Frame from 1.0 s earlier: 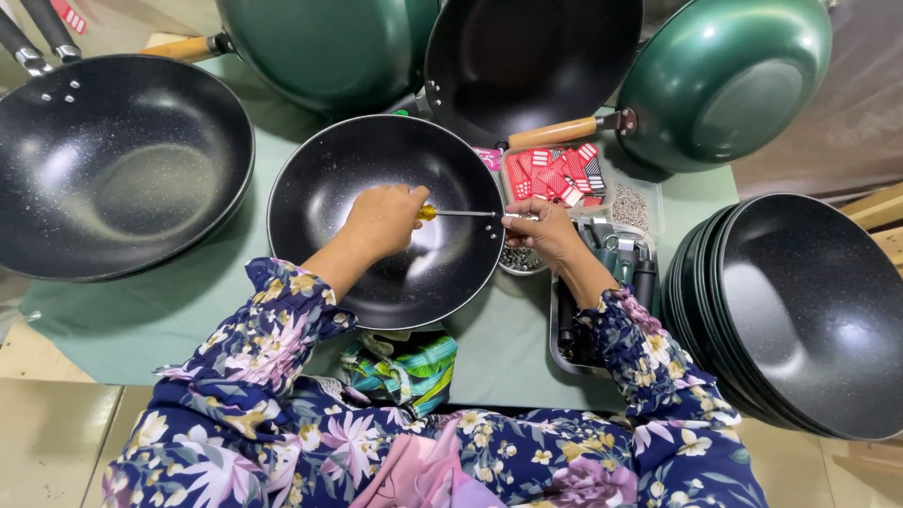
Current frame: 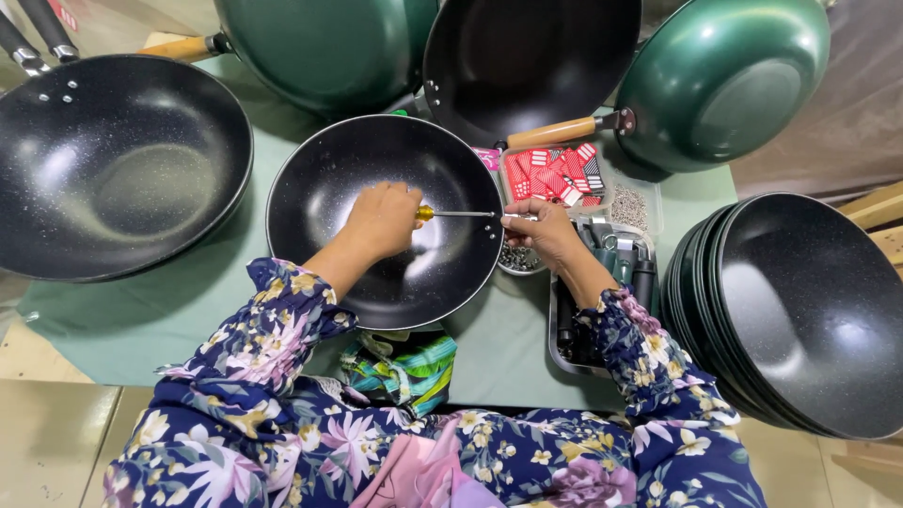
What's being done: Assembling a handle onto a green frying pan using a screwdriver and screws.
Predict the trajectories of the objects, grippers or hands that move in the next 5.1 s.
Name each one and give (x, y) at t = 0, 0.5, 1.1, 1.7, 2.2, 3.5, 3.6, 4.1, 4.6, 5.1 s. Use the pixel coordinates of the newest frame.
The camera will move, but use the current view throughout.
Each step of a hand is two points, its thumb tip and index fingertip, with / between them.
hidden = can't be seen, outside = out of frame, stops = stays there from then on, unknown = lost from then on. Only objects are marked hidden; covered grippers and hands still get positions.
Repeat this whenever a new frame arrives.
left hand: (418, 225)/(410, 208) (418, 224)/(409, 209) (420, 225)/(408, 211) (421, 223)/(410, 211) (413, 220)/(417, 199) (414, 240)/(415, 218) (414, 241)/(415, 218) (414, 243)/(416, 219) (420, 239)/(411, 226) (424, 239)/(411, 227)

